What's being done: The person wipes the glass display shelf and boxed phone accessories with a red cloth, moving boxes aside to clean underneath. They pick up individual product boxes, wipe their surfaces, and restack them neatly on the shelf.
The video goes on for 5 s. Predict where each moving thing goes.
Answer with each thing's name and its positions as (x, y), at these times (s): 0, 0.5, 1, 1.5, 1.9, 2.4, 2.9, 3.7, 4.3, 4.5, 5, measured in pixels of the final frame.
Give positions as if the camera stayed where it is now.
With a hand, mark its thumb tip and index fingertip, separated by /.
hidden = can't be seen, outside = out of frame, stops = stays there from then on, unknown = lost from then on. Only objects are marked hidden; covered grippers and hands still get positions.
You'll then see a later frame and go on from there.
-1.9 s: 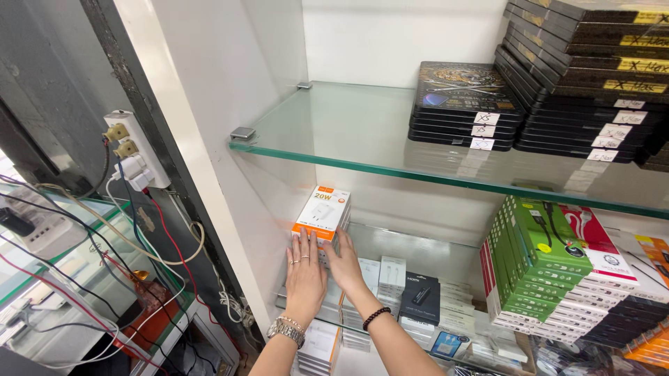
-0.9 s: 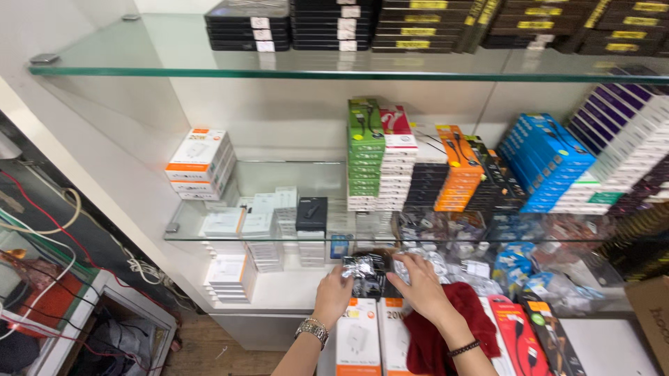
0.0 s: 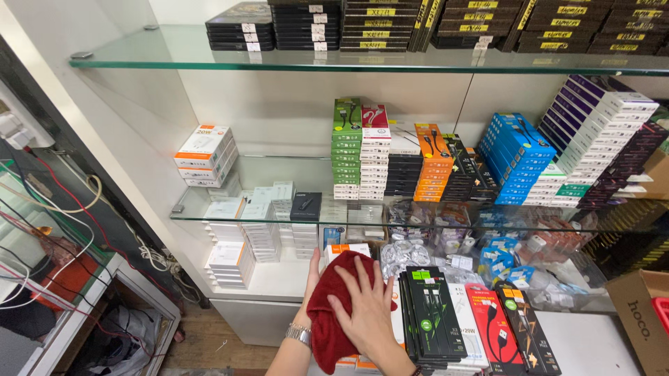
red cloth: (337, 308) (362, 269) (393, 262) (361, 312) (345, 282) (386, 313) (386, 313) (386, 313) (386, 313) (380, 317) (440, 282)
white and orange 20W charger box: (347, 292) (342, 276) (352, 283) (315, 258) (319, 258) (298, 252) (244, 167) (199, 135) stops
white and orange 20W charger box: (395, 322) (395, 322) (395, 322) (395, 322) (395, 322) (395, 322) (395, 322) (395, 322) (395, 322) (395, 322) (380, 312)
left hand: (316, 251)/(355, 256) (353, 280)/(341, 252) (345, 248)/(328, 232) (300, 235)/(299, 239) (296, 236)/(298, 237) (285, 232)/(274, 227) (220, 181)/(215, 176) (220, 176)/(205, 146) (348, 254)/(350, 251) (369, 291)/(364, 298) (370, 296)/(362, 299)
right hand: (335, 298)/(339, 267) (369, 244)/(363, 234) (382, 253)/(376, 245) (356, 275)/(349, 276) (340, 283)/(347, 257) (355, 271)/(366, 257) (257, 179)/(271, 171) (225, 158)/(227, 155) (370, 282)/(384, 256) (381, 355)/(383, 305) (446, 281)/(458, 252)

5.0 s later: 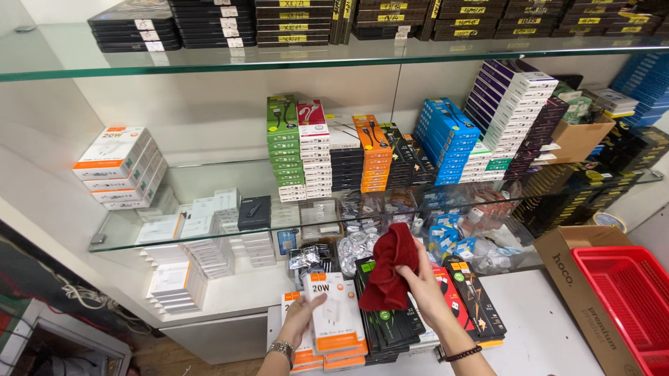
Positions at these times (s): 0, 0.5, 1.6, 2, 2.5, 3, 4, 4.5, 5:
red cloth: (389, 269) (338, 258) (317, 284) (299, 262) (329, 314) (302, 304) (302, 304) (302, 304) (335, 311)
white and orange 20W charger box: (334, 311) (329, 303) (270, 261) (260, 262) (257, 264) (206, 203) (101, 135) stops
left hand: (329, 293)/(322, 297) (315, 264)/(326, 272) (255, 238)/(263, 234) (244, 249)/(255, 241) (251, 253)/(234, 254) (194, 204)/(191, 200) (143, 194)/(114, 155) (254, 237)/(253, 224) (309, 313)/(283, 317)
right hand: (397, 266)/(404, 236) (336, 259)/(350, 241) (324, 266)/(332, 250) (298, 257)/(317, 238) (319, 313)/(332, 283) (235, 221)/(247, 204) (137, 158)/(147, 152) (288, 230)/(287, 225) (347, 337)/(337, 306)

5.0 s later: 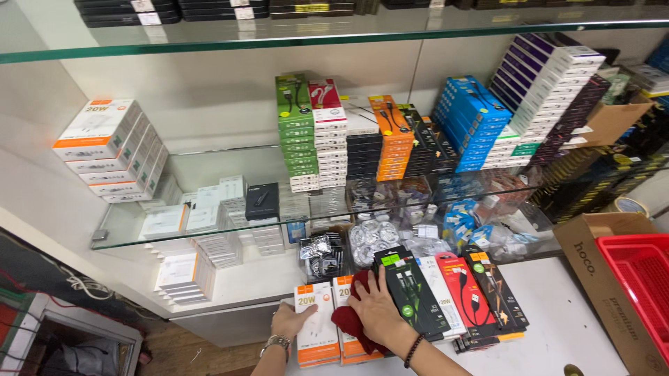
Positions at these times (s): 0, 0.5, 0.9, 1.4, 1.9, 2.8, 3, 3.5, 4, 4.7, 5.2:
red cloth: (358, 311) (315, 296) (348, 234) (328, 229) (335, 279) (323, 267) (341, 312) hidden hidden hidden (346, 317)
white and orange 20W charger box: (316, 322) (320, 297) (312, 269) (313, 258) (258, 246) (243, 253) (250, 250) (194, 192) (87, 112) stops
left hand: (322, 304)/(295, 308) (291, 258)/(318, 267) (327, 267)/(315, 256) (323, 258)/(311, 237) (232, 233)/(241, 229) (212, 247)/(215, 241) (234, 239)/(226, 233) (180, 181)/(173, 175) (116, 150)/(94, 124) (164, 178)/(132, 145) (290, 254)/(271, 234)
right hand: (363, 330)/(352, 298) (312, 309)/(317, 270) (343, 223)/(340, 216) (340, 212)/(338, 203) (327, 266)/(327, 246) (323, 285)/(336, 247) (345, 327)/(355, 288) (223, 201)/(231, 188) (137, 127)/(151, 120) (178, 156)/(171, 156) (319, 261)/(325, 243)

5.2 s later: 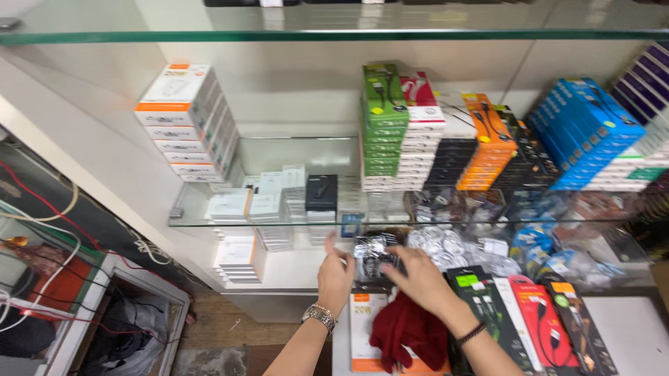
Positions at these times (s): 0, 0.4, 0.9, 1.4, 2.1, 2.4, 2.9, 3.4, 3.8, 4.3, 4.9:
red cloth: (408, 332) (402, 327) (385, 312) (447, 260) (419, 290) (413, 307) (444, 293) (483, 310) (503, 322) stops
white and orange 20W charger box: (365, 332) (366, 328) (368, 292) (389, 298) (365, 283) (343, 266) (390, 280) (396, 268) (354, 234) (237, 122) (158, 69)
left hand: (350, 254)/(331, 230) (370, 308)/(346, 307) (358, 273)/(356, 270) (387, 279)/(378, 271) (340, 246)/(344, 239) (316, 252)/(336, 236) (354, 247)/(368, 249) (370, 248)/(365, 238) (330, 202)/(332, 199) (227, 144)/(217, 126) (198, 130)/(177, 98)
right hand: (383, 268)/(388, 249) (382, 345)/(396, 289) (382, 321)/(390, 280) (420, 243)/(426, 224) (400, 272)/(400, 250) (387, 283)/(419, 249) (438, 270)/(406, 259) (443, 311)/(477, 270) (372, 243)/(367, 226) (261, 153)/(273, 129) (193, 128)/(203, 104)

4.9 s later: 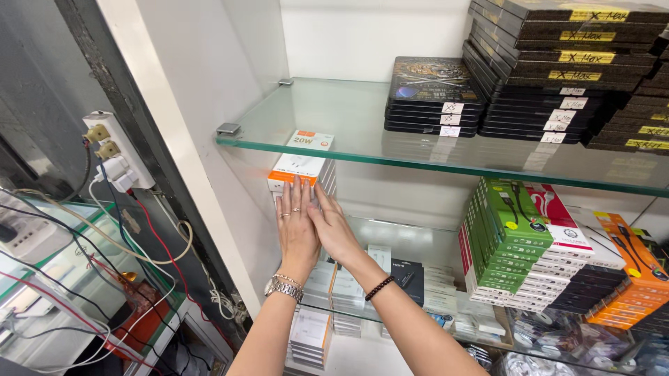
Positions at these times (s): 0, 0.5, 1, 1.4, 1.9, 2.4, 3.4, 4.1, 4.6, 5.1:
white and orange 20W charger box: outside outside outside outside outside outside outside outside outside (396, 370)
left hand: (314, 210)/(306, 181) (355, 253)/(346, 223) (473, 364)/(474, 353) outside outside outside (453, 367)/(459, 350) (436, 356)/(439, 353) (373, 346)/(369, 343) (374, 321)/(364, 306)
right hand: (311, 208)/(320, 185) (377, 229)/(361, 223) outside/(525, 366) outside outside outside/(552, 375) outside/(519, 364) outside outside (424, 363)/(404, 347)

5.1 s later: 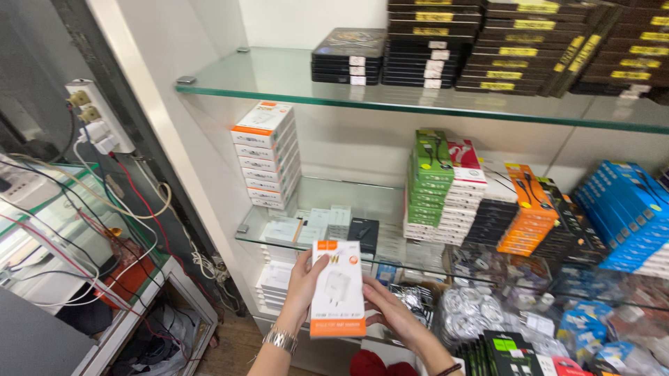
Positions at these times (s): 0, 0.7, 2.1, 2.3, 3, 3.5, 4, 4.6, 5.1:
red cloth: (378, 366) hidden outside outside (496, 372) (430, 307) (422, 307) (436, 296) (401, 279)
white and orange 20W charger box: (338, 288) (271, 112) (263, 112) stops
white and orange 20W charger box: outside outside outside outside outside (443, 373) (408, 323) (416, 336) (377, 296)
left hand: (326, 258)/(322, 250) (251, 126)/(235, 113) (382, 322)/(385, 319) (383, 321)/(385, 312) (434, 369)/(410, 357) (409, 321)/(415, 322) (410, 319)/(401, 304) (410, 304)/(403, 292) (366, 275)/(364, 265)
right hand: (367, 290)/(355, 283) (294, 120)/(297, 116) outside/(375, 361) outside/(374, 365) (487, 359)/(487, 342) (430, 325)/(434, 299) (421, 312)/(427, 289) (445, 278)/(433, 270) (396, 307)/(405, 276)

